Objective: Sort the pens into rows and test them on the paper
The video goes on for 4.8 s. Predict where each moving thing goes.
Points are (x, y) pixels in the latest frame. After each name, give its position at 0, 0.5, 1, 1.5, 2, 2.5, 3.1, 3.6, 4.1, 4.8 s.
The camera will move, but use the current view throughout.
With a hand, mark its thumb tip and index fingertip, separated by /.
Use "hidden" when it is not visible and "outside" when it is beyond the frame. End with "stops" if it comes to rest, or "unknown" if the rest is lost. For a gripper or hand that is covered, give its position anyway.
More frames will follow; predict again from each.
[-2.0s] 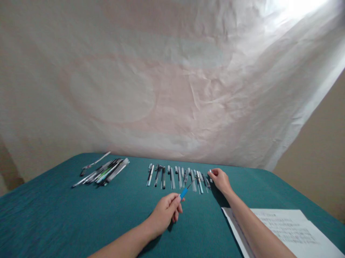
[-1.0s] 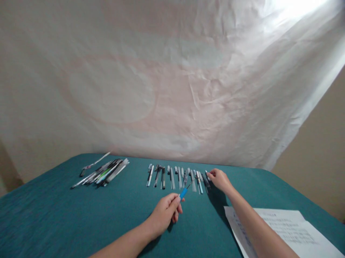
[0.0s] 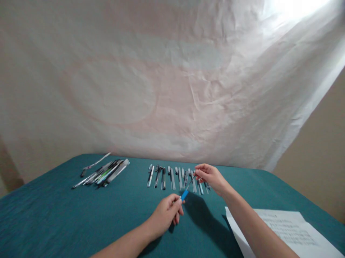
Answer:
blue-grip pen: (184, 195) (178, 194) (180, 197) (181, 197) (178, 194) (177, 193) (177, 193) (198, 184) (217, 185) (212, 183)
thin dark ink refill: (190, 183) (182, 196) (185, 191) (186, 191) (182, 188) hidden hidden (192, 197) (200, 201) (200, 201)
right hand: (196, 171)/(196, 170) (184, 183)/(184, 177) (196, 172)/(196, 167) (212, 177)/(211, 178) (198, 180)/(196, 182) (178, 191)/(176, 194) (179, 189)/(173, 189) (198, 174)/(192, 175) (215, 175)/(215, 178) (210, 181)/(208, 181)

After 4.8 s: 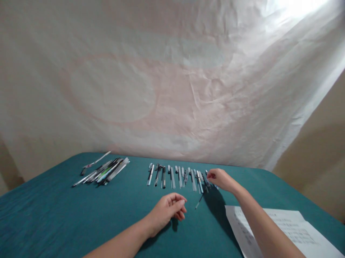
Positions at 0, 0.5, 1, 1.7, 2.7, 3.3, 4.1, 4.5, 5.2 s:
thin dark ink refill: (200, 201) (206, 195) (211, 190) (216, 174) hidden hidden hidden hidden hidden
translucent grey pen barrel: hidden hidden hidden hidden hidden hidden (136, 197) (124, 208) (122, 217)
left hand: (185, 201)/(186, 203) (185, 201)/(186, 203) (181, 196)/(183, 200) (182, 197)/(184, 201) (153, 174)/(153, 173) (122, 172)/(120, 170) (145, 185)/(147, 188) (139, 185)/(142, 191) (142, 188)/(140, 195)
right hand: (210, 180)/(208, 180) (206, 206)/(199, 205) (208, 180)/(202, 178) (223, 174)/(223, 175) (220, 182)/(220, 185) (211, 182)/(213, 185) (164, 175)/(163, 178) (142, 178)/(143, 183) (142, 183)/(143, 193)

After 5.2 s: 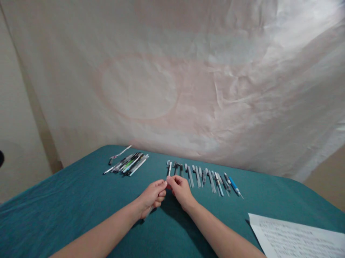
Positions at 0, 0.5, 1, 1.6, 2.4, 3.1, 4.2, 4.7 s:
translucent grey pen barrel: (153, 206) (148, 209) (147, 208) (147, 204) (148, 181) (151, 195) (153, 171) (153, 172)
left hand: (169, 181)/(167, 187) (168, 182)/(167, 188) (168, 182)/(166, 189) (170, 185)/(165, 192) (155, 184)/(154, 182) (162, 175)/(166, 184) (154, 170)/(154, 168) (154, 170)/(152, 172)
right hand: (169, 177)/(169, 186) (169, 178)/(169, 187) (169, 178)/(170, 188) (173, 175)/(170, 181) (168, 179)/(164, 183) (169, 179)/(166, 186) (161, 187)/(160, 192) (165, 182)/(164, 189)

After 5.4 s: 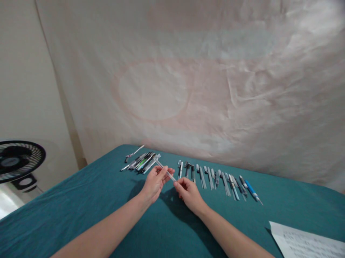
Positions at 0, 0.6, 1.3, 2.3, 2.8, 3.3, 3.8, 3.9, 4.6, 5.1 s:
translucent grey pen barrel: (165, 170) (165, 170) (165, 170) (159, 165) (160, 174) (158, 203) (157, 203) stops
clear ink refill: hidden hidden hidden (171, 180) (175, 169) (173, 170) (169, 176) (169, 177) (163, 199) (158, 201)
left hand: (167, 168)/(164, 170) (167, 168)/(164, 169) (167, 168)/(164, 170) (160, 161)/(159, 162) (163, 168)/(160, 166) (164, 193)/(163, 180) (170, 171)/(168, 178) (168, 169)/(168, 176) (168, 187)/(164, 192) (165, 185)/(162, 183)
right hand: (176, 183)/(177, 188) (177, 181)/(174, 190) (177, 181)/(172, 189) (175, 185)/(175, 191) (180, 179)/(180, 185) (179, 181)/(179, 187) (176, 186)/(178, 192) (175, 187)/(176, 193) (173, 188)/(174, 189) (173, 190)/(169, 188)

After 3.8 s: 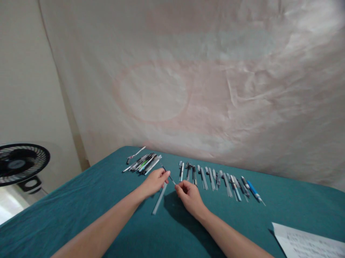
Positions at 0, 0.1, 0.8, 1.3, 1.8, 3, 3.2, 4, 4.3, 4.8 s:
clear ink refill: (169, 176) (169, 178) (164, 200) (158, 203) stops
left hand: (170, 172)/(169, 179) (169, 170)/(169, 177) (169, 188)/(165, 193) (166, 186)/(164, 184) (173, 189)/(174, 187) (161, 188)/(161, 187) (161, 189)/(161, 189) (162, 183)/(166, 181) (163, 183)/(165, 182) (165, 187)/(168, 183)
right hand: (177, 186)/(179, 193) (175, 188)/(177, 194) (174, 189)/(175, 190) (174, 191)/(171, 189) (173, 189)/(172, 189) (170, 199)/(164, 198) (170, 201)/(163, 200) (169, 201)/(162, 197) (169, 201)/(162, 200) (168, 201)/(162, 194)

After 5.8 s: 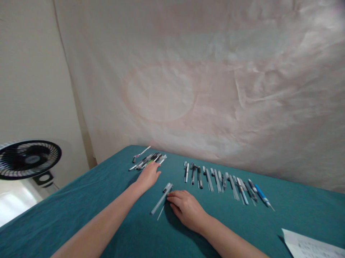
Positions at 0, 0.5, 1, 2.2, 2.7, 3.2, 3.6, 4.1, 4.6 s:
clear ink refill: (163, 206) (161, 214) stops
frosted capped pen: hidden hidden hidden (197, 172) (194, 208) (196, 211) stops
left hand: (160, 173)/(162, 168) (156, 171)/(157, 168) (156, 170)/(153, 171) (183, 179)/(184, 183) unknown
right hand: (172, 205)/(166, 202) (177, 200)/(170, 199) (177, 203)/(170, 202) (203, 169)/(199, 167) (202, 188)/(198, 194) (205, 191)/(198, 195) stops

